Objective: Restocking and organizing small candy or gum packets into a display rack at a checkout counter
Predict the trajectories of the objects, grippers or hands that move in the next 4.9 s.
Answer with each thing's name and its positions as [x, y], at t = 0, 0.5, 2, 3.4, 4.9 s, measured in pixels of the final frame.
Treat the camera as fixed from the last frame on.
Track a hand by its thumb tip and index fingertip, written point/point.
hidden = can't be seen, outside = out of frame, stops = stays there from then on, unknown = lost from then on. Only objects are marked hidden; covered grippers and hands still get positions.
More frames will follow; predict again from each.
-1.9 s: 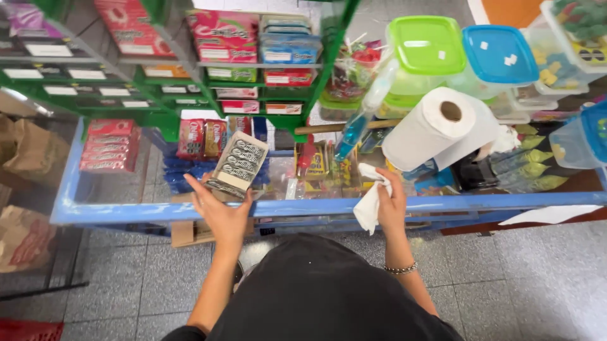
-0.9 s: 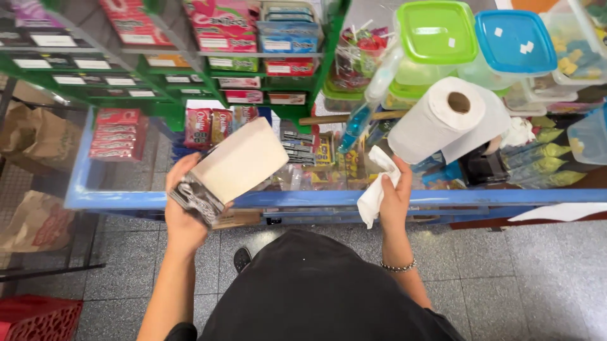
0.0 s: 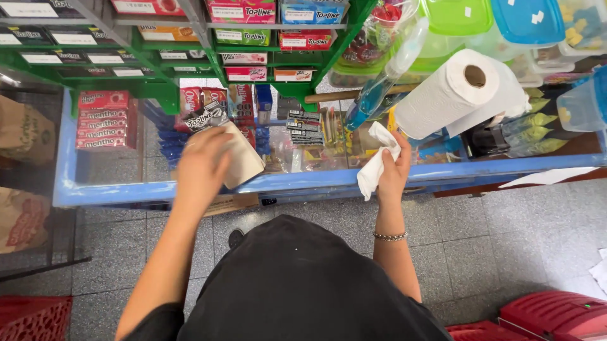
Topline cardboard gum box: [233, 152] [224, 140] [224, 140] [235, 148] [228, 144]
crumpled white paper towel: [376, 163] [375, 161] [348, 136] [350, 148] [323, 147]
silver Topline gum pack: [306, 140] [315, 136] [269, 168] [255, 173] hidden
silver Topline gum pack: [304, 132] [304, 132] [304, 132] [304, 132] [312, 146]
left hand: [229, 153]/[233, 138] [309, 144]/[317, 128] [249, 164]/[265, 153] [250, 190]/[250, 178] [310, 151]/[320, 126]
right hand: [386, 150]/[397, 132] [385, 150]/[393, 132] [355, 141]/[345, 126] [363, 144]/[351, 129] [330, 154]/[315, 140]

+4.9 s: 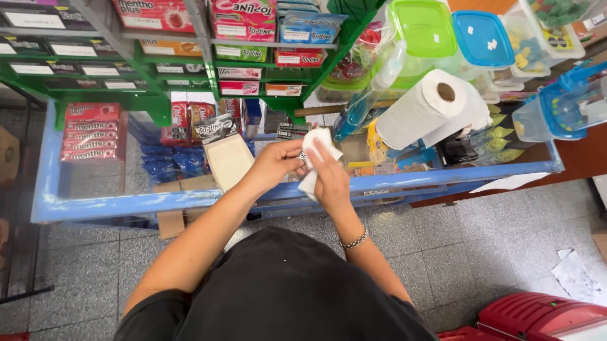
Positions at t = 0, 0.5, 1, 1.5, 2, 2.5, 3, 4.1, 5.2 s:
Topline cardboard gum box: [228, 156] [228, 156] [228, 156] [236, 160] [240, 173] [235, 159] [234, 154] [221, 147] [221, 147]
crumpled white paper towel: [316, 159] [302, 157] [334, 161] [334, 163] [334, 163] [335, 164] [335, 163] [334, 163] [333, 151]
silver Topline gum pack: [303, 159] [284, 164] [239, 178] [244, 178] [247, 185] [247, 169] [252, 170] [238, 167] [238, 167]
silver Topline gum pack: [291, 134] [291, 134] [291, 134] [291, 134] [291, 134] [291, 134] [291, 134] [299, 141] [281, 149]
left hand: [302, 164]/[311, 140] [286, 173]/[294, 150] [227, 190]/[238, 182] [226, 184]/[235, 180] [245, 209]/[246, 178] [251, 186]/[239, 171] [255, 192]/[243, 162] [286, 145]/[291, 142] [269, 151]/[276, 145]
right hand: [322, 166]/[307, 153] [310, 171]/[292, 156] [346, 154]/[334, 141] [347, 156]/[336, 142] [347, 157]/[335, 144] [347, 157]/[336, 144] [349, 158]/[337, 144] [347, 155]/[337, 142] [340, 149]/[327, 136]

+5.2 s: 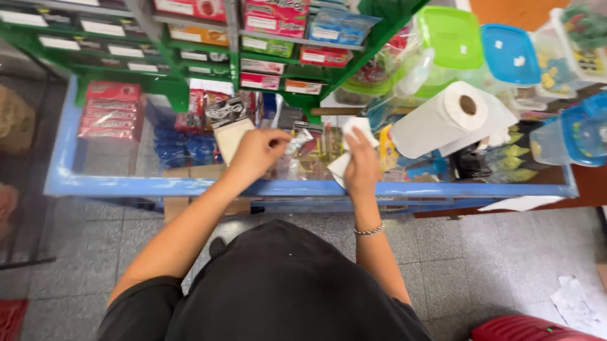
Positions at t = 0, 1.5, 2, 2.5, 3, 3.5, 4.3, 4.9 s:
Topline cardboard gum box: [233, 134] [233, 134] [233, 134] [250, 142] [252, 143] [252, 139] [251, 129] [258, 135]
crumpled white paper towel: [349, 150] [328, 170] [337, 147] [337, 161] stops
silver Topline gum pack: [298, 142] [251, 147] [251, 147] [251, 147] [251, 147] hidden hidden hidden
silver Topline gum pack: [308, 126] [343, 139] [294, 148] [247, 138] [252, 139] hidden hidden hidden
left hand: [284, 143]/[292, 137] [328, 149]/[334, 142] [284, 157]/[291, 147] [234, 141]/[236, 138] [239, 139]/[240, 138] [263, 186]/[271, 150] [275, 171]/[277, 158] [273, 174]/[275, 160]
right hand: [356, 148]/[344, 134] [331, 174]/[323, 161] [344, 149]/[331, 133] [350, 152]/[340, 136] [351, 152]/[341, 136] [345, 155]/[340, 140] [435, 172]/[439, 162] [486, 162]/[495, 172]

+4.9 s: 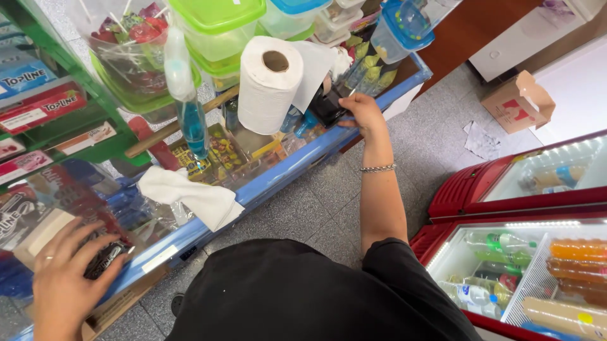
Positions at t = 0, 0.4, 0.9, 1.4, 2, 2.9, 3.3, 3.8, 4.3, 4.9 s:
Topline cardboard gum box: [59, 239] [64, 238] [64, 240] [62, 239] [57, 242] [88, 266] [88, 264] [95, 263] [91, 264] [90, 260]
silver Topline gum pack: [109, 259] [111, 261] [111, 263] [110, 259] [118, 273] [132, 296] [126, 299] [132, 300] [130, 301] hidden
left hand: [123, 258]/[115, 241] [127, 258]/[118, 241] [125, 259]/[118, 244] [124, 259]/[117, 243] [131, 262]/[119, 240] [135, 302]/[135, 280] [134, 303]/[140, 278] [137, 304]/[140, 289] [128, 308]/[135, 290] [126, 307]/[136, 286]
right hand: [339, 99]/[350, 106] [348, 108]/[355, 116] [341, 110]/[352, 118] [339, 109]/[353, 118] [262, 193]/[262, 193] [160, 279]/[156, 285] [156, 284]/[152, 290] [150, 296]/[151, 299] [148, 302]/[152, 293] [138, 299]/[158, 286]

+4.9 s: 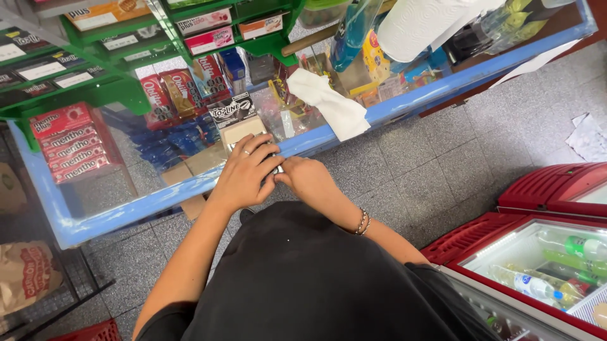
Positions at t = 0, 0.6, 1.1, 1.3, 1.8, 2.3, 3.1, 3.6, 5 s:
Topline cardboard gum box: [245, 135] [239, 131] [235, 128] [230, 126] [242, 133] stops
left hand: [274, 176]/[281, 163] [273, 179]/[283, 160] [271, 166]/[277, 154] [272, 159]/[281, 143] [377, 130]/[388, 114] [441, 98]/[451, 79] [447, 90]/[462, 64] [446, 96]/[464, 70] [387, 103]/[390, 95]
right hand: [275, 176]/[287, 172] [275, 179]/[277, 166] [282, 185]/[286, 191] [311, 173]/[311, 179] [470, 74]/[470, 70] [491, 37]/[494, 31] [477, 49]/[472, 51] [462, 60]/[468, 66] unknown

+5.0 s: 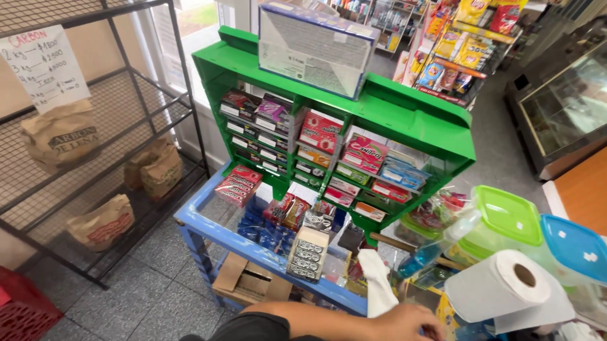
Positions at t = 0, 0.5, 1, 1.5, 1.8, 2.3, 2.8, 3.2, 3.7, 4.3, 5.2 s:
Topline cardboard gum box: [309, 250] [309, 250] [309, 250] [309, 250] [309, 250] [309, 250] [321, 258] [318, 258] [318, 262] stops
silver Topline gum pack: [303, 271] [303, 271] [303, 271] [303, 271] [303, 271] [303, 271] [313, 277] [320, 282] [319, 287] [319, 292] [316, 291]
silver Topline gum pack: [305, 262] [305, 262] [305, 262] [305, 262] [305, 262] [305, 262] [317, 271] [318, 273] [317, 277] stops
silver Topline gum pack: [308, 255] [308, 255] [308, 255] [308, 255] [308, 255] [308, 255] [319, 263] [317, 262] [318, 267] stops
silver Topline gum pack: [310, 247] [310, 247] [310, 247] [310, 247] [310, 247] [310, 247] [322, 256] [317, 252] [319, 256] [319, 260] [320, 262]
left hand: [435, 340]/[441, 336] [354, 306]/[351, 305] [323, 303]/[323, 287] [324, 306]/[321, 305] [324, 302]/[323, 302] [316, 298]/[317, 287] [309, 286]/[318, 275] [317, 289]/[317, 285] [313, 295]/[316, 292] [312, 299]/[315, 297] [310, 300]/[313, 299]

